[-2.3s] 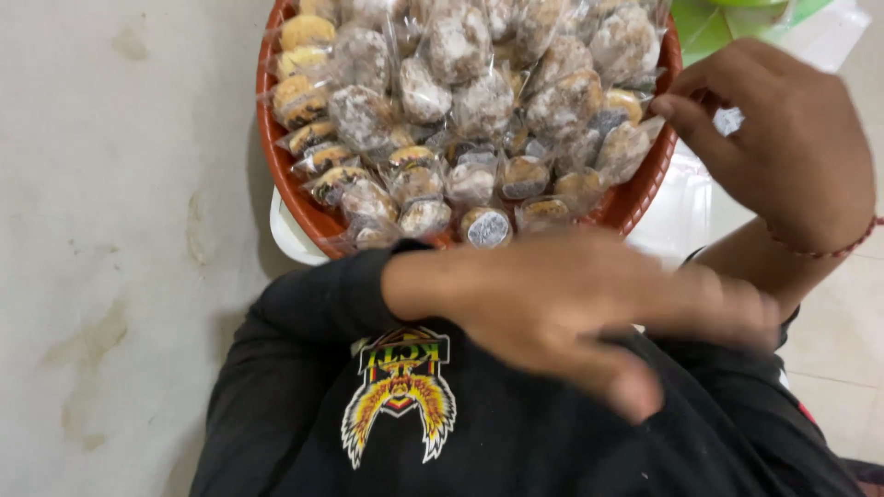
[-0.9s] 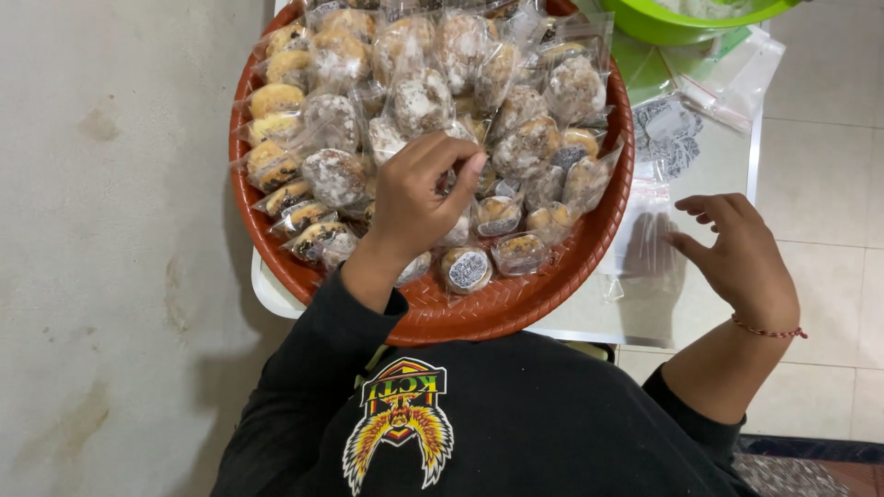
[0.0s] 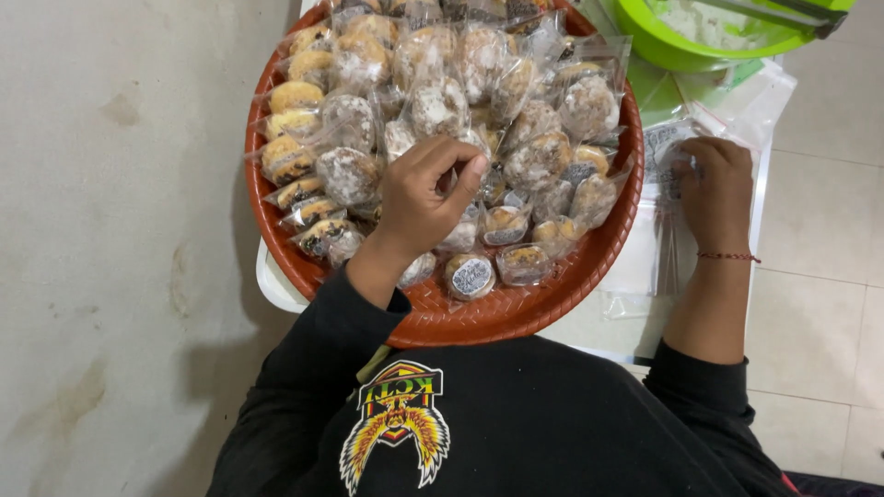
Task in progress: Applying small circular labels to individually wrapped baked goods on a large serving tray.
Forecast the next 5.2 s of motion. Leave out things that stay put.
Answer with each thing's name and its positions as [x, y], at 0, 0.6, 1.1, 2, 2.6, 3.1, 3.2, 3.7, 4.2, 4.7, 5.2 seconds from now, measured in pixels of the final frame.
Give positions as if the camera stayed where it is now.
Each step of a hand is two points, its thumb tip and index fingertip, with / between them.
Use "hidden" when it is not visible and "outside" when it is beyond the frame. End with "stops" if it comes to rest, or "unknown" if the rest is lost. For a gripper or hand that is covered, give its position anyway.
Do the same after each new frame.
wrapped sugar-dusted doughnut: [539, 159] [539, 159] [545, 155] [517, 99] [515, 130] [523, 133] [524, 135] [523, 139] [524, 161] [520, 155] [518, 151]
round printed label: hidden hidden hidden [751, 125] [644, 154] [647, 140] [638, 147] [625, 127] [596, 107] [585, 131] [546, 143]
left hand: [482, 163]/[485, 166] [506, 174]/[506, 161] [549, 185]/[521, 137] [493, 117]/[467, 97] [513, 146]/[505, 108] [502, 157]/[518, 133] [518, 155]/[517, 127] [521, 151]/[514, 130] [525, 169]/[525, 125] stops
right hand: [686, 165]/[680, 147] [682, 162]/[679, 138] [694, 151]/[698, 157] [787, 114]/[783, 95] [668, 137]/[682, 118] [665, 155]/[673, 136] [650, 150]/[664, 137] [666, 134]/[663, 117] [621, 101]/[634, 83] [599, 120]/[600, 110] [572, 129]/[569, 128]

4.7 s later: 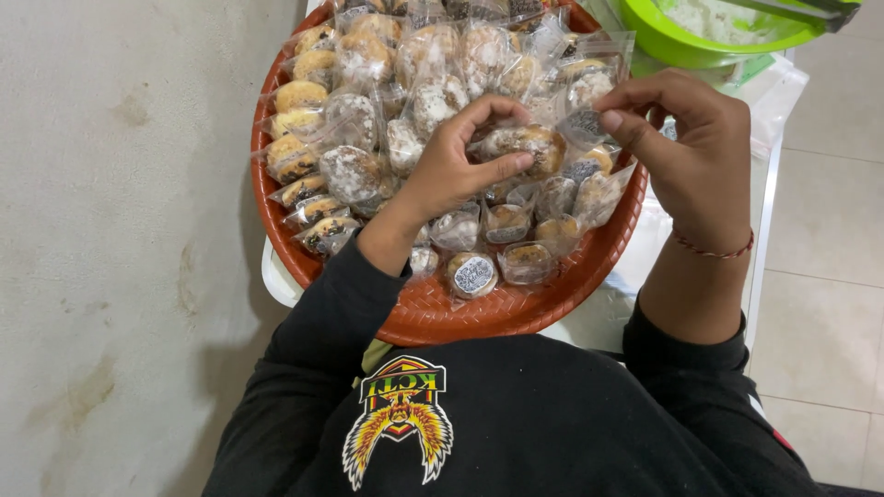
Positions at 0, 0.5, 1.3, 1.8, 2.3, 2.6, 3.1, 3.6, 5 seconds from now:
wrapped sugar-dusted doughnut: [522, 149] [521, 145] [518, 139] [520, 139] [522, 130] [529, 138] [568, 200] [449, 298] [430, 294]
round printed label: [587, 124] [548, 137] [532, 146] [532, 154] [528, 143] hidden hidden hidden hidden
left hand: [528, 161]/[526, 124] [527, 157]/[525, 124] [523, 147]/[518, 114] [523, 148]/[519, 115] [518, 139]/[507, 92] [525, 155]/[520, 125] [491, 113]/[495, 83] [473, 115]/[483, 86] [468, 114]/[477, 88]
right hand: [602, 112]/[603, 102] [574, 122]/[571, 121] [588, 118]/[556, 127] [581, 132]/[548, 134] [570, 143]/[593, 63] [536, 157]/[542, 117] [589, 220]/[590, 186] [462, 311]/[450, 281] [470, 248]/[478, 256]

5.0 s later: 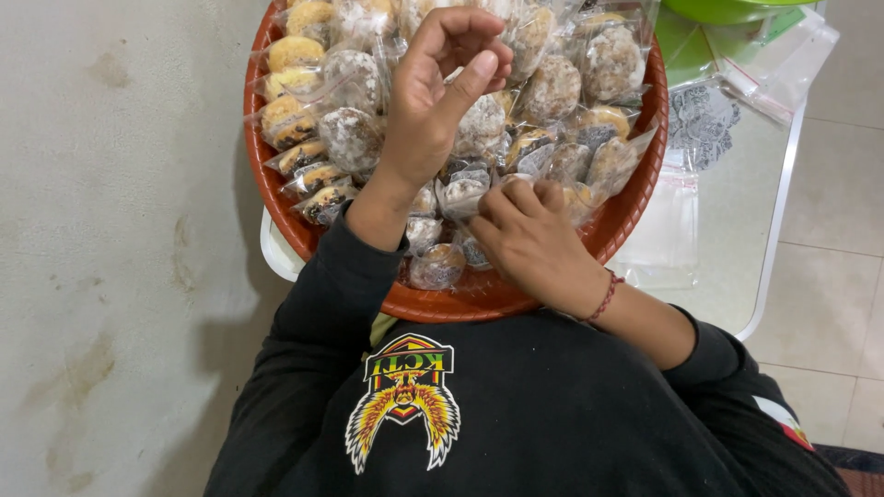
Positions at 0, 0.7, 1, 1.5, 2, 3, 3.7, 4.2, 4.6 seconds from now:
wrapped sugar-dusted doughnut: [612, 164] [612, 164] [612, 164] [612, 164] [612, 164] [634, 166] [568, 130] [527, 65] [524, 67]
left hand: [489, 64]/[499, 35] [490, 62]/[499, 38] [494, 62]/[502, 35] [494, 56]/[501, 30] [501, 58]/[505, 36] [530, 88]/[533, 68] [556, 178]/[571, 104] [523, 98]/[519, 38] [527, 100]/[523, 43]
right hand: [480, 218]/[488, 226] [481, 246]/[486, 235] [475, 317]/[479, 304] [469, 310]/[457, 301] [699, 153]/[692, 143] [622, 188]/[647, 159] [557, 172]/[603, 123] [747, 116]/[733, 105] [705, 126]/[727, 113]

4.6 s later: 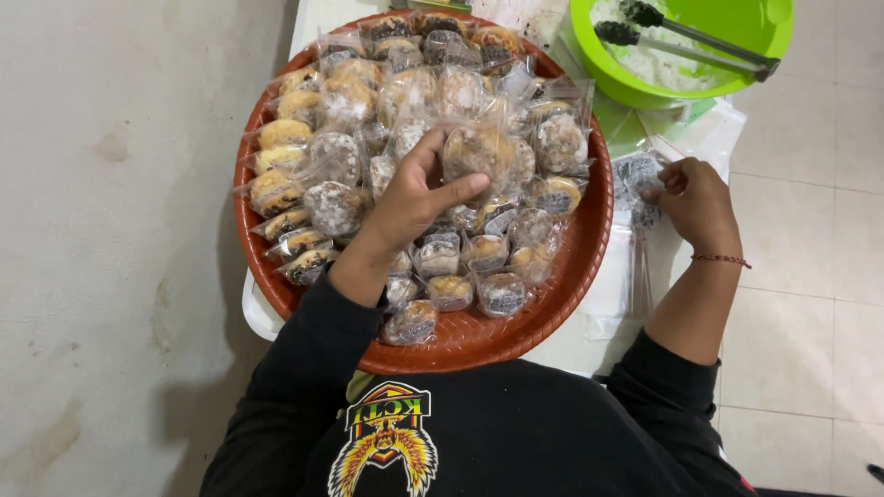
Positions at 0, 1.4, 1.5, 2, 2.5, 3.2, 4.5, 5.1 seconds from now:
wrapped sugar-dusted doughnut: [478, 156] [489, 169] [493, 182] [498, 205] [499, 198] [497, 196] [494, 186] [508, 315]
round printed label: hidden [690, 146] [652, 161] [546, 182] [519, 196] [513, 195] hidden hidden
left hand: [483, 181]/[479, 133] [494, 199]/[493, 153] [498, 208]/[501, 168] [502, 232]/[509, 179] [505, 226]/[511, 180] [505, 225]/[510, 181] [500, 210]/[505, 156] [453, 169]/[484, 147]
right hand: [645, 192]/[662, 182] [707, 137]/[706, 125] [667, 150]/[668, 135] [565, 177]/[569, 168] [560, 178]/[539, 189] [551, 174]/[526, 166] [499, 227]/[515, 132] [521, 345]/[495, 276]

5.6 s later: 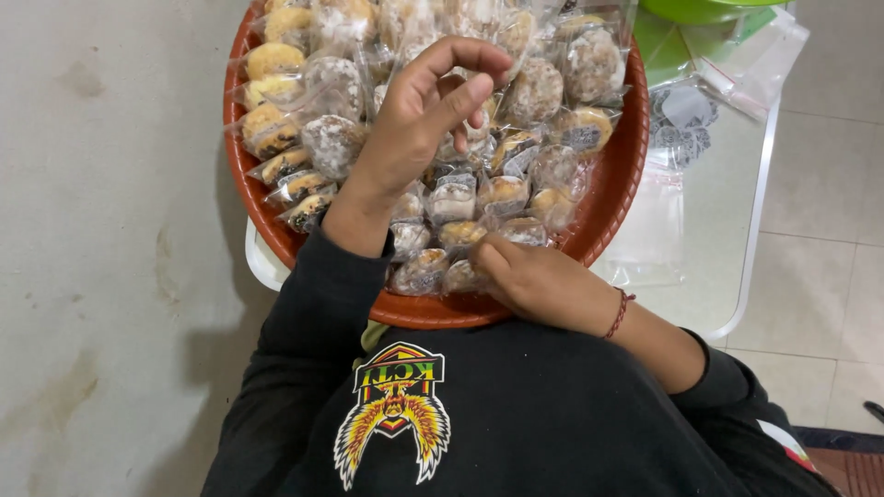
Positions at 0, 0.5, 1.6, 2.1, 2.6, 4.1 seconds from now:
wrapped sugar-dusted doughnut: [555, 167] [555, 167] [603, 119] [515, 106] [493, 93] [486, 88]
wrapped golden doughnut: [552, 207] [552, 207] [552, 207] [552, 207] [556, 189] [569, 166]
left hand: [487, 89]/[504, 71] [473, 70]/[488, 62] [522, 125]/[523, 73] [515, 141]/[529, 85] [517, 117]/[519, 63] [510, 107]/[498, 64]
right hand: [479, 282]/[484, 268] [490, 306]/[489, 253] [666, 94]/[671, 100] [648, 71]/[665, 76] [552, 222]/[552, 156] [605, 178]/[675, 131]

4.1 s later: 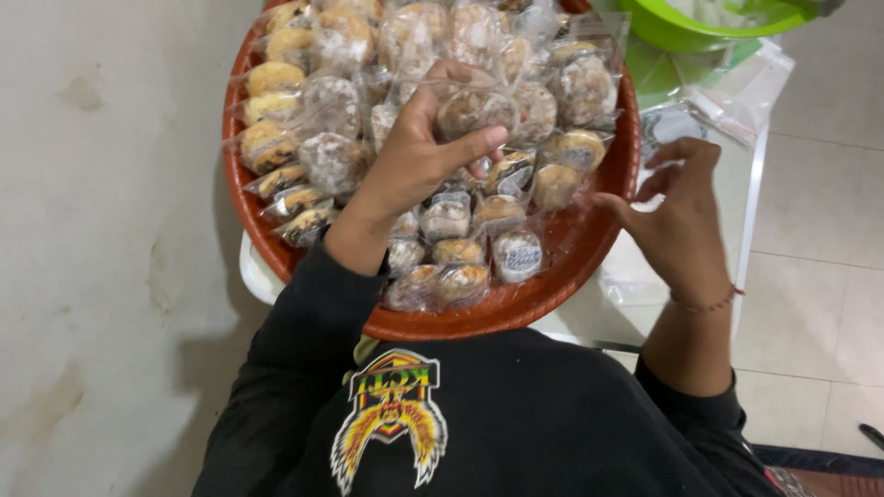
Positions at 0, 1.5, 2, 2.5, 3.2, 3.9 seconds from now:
wrapped sugar-dusted doughnut: [477, 116] [483, 116] [498, 112] [496, 111] [494, 113] [501, 131]
left hand: [500, 134]/[489, 93] [502, 138]/[492, 90] [505, 145]/[483, 75] [505, 138]/[482, 77] [509, 142]/[487, 73] [518, 151]/[513, 108]
right hand: [593, 202]/[660, 158] [749, 133]/[744, 138] [714, 140]/[714, 140] [704, 150]/[690, 135] [673, 152]/[673, 137] [801, 121]/[794, 114]

